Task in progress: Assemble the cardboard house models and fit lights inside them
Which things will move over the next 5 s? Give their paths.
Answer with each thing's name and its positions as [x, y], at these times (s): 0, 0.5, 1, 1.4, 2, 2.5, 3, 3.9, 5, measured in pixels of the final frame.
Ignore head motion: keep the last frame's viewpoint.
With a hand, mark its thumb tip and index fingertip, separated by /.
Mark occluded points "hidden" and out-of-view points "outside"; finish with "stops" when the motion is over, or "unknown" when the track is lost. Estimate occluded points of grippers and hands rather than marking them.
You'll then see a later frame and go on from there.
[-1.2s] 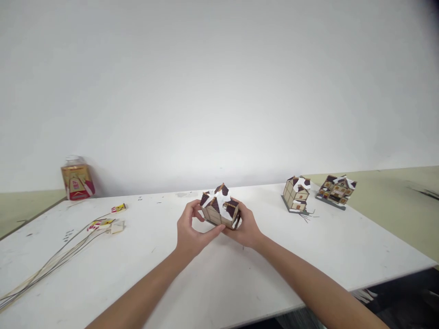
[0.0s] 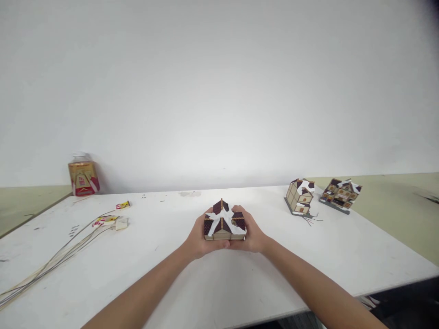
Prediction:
cardboard house model with snowy roof: [224, 224] [224, 223] [223, 225] [223, 225] [224, 221] [229, 216] [229, 229] [218, 221] [207, 227]
left hand: [229, 247]/[227, 215] [228, 243]/[225, 223] [228, 246]/[224, 224] [228, 241]/[225, 227] [225, 238]/[219, 201] [230, 229]/[220, 205] [221, 230]/[222, 206] [188, 205]/[199, 191] [212, 212]/[213, 215]
right hand: [225, 247]/[227, 219] [224, 246]/[225, 220] [224, 249]/[224, 223] [223, 249]/[224, 224] [226, 237]/[227, 206] [228, 232]/[233, 200] [240, 226]/[234, 199] [221, 200]/[226, 208] [207, 209]/[204, 214]

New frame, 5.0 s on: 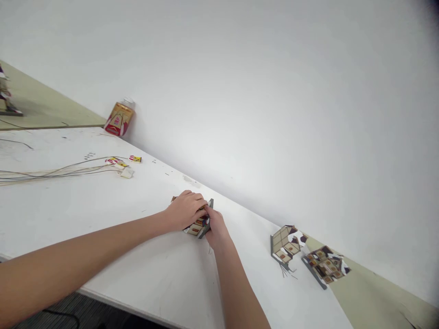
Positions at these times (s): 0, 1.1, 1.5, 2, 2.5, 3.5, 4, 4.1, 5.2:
left hand: [207, 208]/[206, 211] [207, 209]/[208, 210] [209, 208]/[209, 208] [206, 206]/[209, 206] [203, 206]/[209, 202] [203, 205]/[208, 200] [203, 204]/[205, 204] stops

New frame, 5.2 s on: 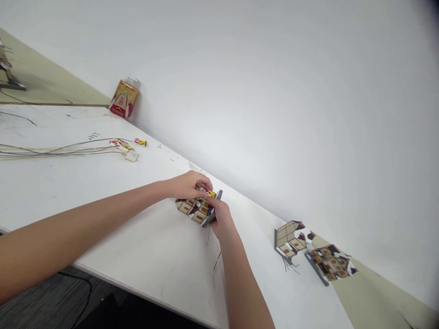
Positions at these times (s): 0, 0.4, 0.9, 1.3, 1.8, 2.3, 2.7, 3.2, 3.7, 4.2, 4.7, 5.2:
left hand: [207, 195]/[212, 193] [207, 196]/[212, 193] [206, 194]/[217, 192] [207, 201]/[220, 186] [209, 204]/[220, 187] [210, 202]/[216, 179] [209, 203]/[217, 182] [209, 204]/[219, 184] [213, 193]/[214, 180] [212, 203]/[216, 186] [210, 204]/[211, 198] [211, 201]/[215, 180]
right hand: [205, 196]/[205, 195] [206, 197]/[208, 195] [205, 197]/[204, 195] [208, 193]/[199, 196] [205, 194]/[200, 195] [205, 195]/[203, 197] [212, 204]/[211, 205] [211, 206]/[210, 203] [206, 201]/[206, 199] [204, 199]/[207, 200] [202, 199]/[203, 198] [217, 190]/[210, 199]

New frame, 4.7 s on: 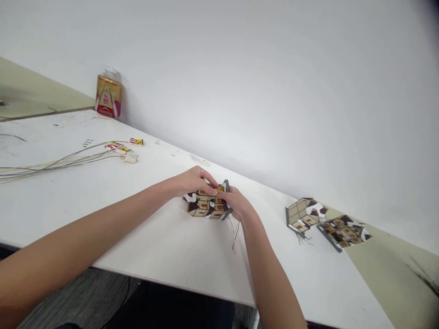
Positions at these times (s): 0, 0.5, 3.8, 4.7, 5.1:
cardboard house model with snowy roof: [305, 216] [305, 216] [305, 216] [276, 189] [225, 183]
small light piece with long wires: [131, 157] [131, 157] hidden [226, 200] [226, 199]
left hand: [217, 195]/[218, 188] [218, 192]/[218, 169] unknown
right hand: [208, 191]/[210, 190] [223, 179]/[217, 189] [296, 195]/[318, 202] [272, 194]/[284, 189] [227, 191]/[229, 176]

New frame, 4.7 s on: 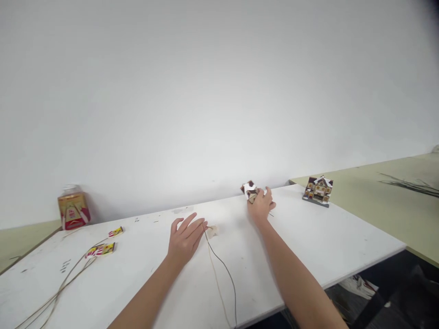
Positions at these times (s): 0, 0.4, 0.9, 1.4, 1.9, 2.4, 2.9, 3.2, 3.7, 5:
cardboard house model with snowy roof: [253, 194] [210, 217] [205, 230] [204, 234] [203, 233] [203, 230] [208, 232] stops
small light piece with long wires: [211, 231] [211, 230] [207, 226] [202, 222] [206, 227] [211, 232] [215, 237] stops
left hand: [202, 226]/[207, 226] [199, 226]/[205, 223] [195, 225]/[199, 222] [194, 222]/[198, 220] [197, 230]/[205, 227] [201, 233]/[207, 232] [205, 230]/[211, 228] stops
right hand: [252, 199]/[258, 190] [215, 223]/[209, 210] [207, 233]/[199, 226] [201, 246]/[203, 225] [202, 231]/[196, 219] [200, 234]/[196, 242] [230, 192]/[227, 194] [234, 194]/[232, 194] [234, 221]/[226, 220] [223, 206]/[220, 207]

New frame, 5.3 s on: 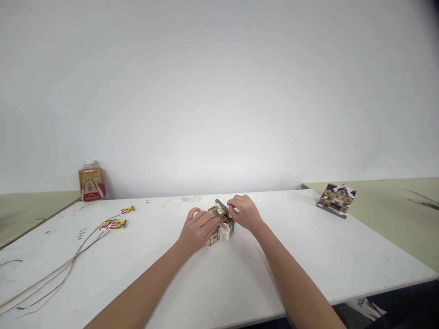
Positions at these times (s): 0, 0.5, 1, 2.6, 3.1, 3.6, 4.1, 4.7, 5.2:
small light piece with long wires: [224, 232] [224, 231] [225, 234] [227, 232] [226, 229] [215, 215] [215, 213] [218, 206] [218, 206]
left hand: [215, 222]/[221, 220] [215, 222]/[221, 221] [217, 221]/[221, 223] [217, 223]/[222, 224] [215, 222]/[219, 221] [209, 210]/[212, 213] [209, 210]/[212, 213] [214, 212]/[214, 209] [214, 213]/[214, 211]
right hand: [233, 206]/[228, 209] [235, 208]/[231, 214] [222, 212]/[221, 215] unknown

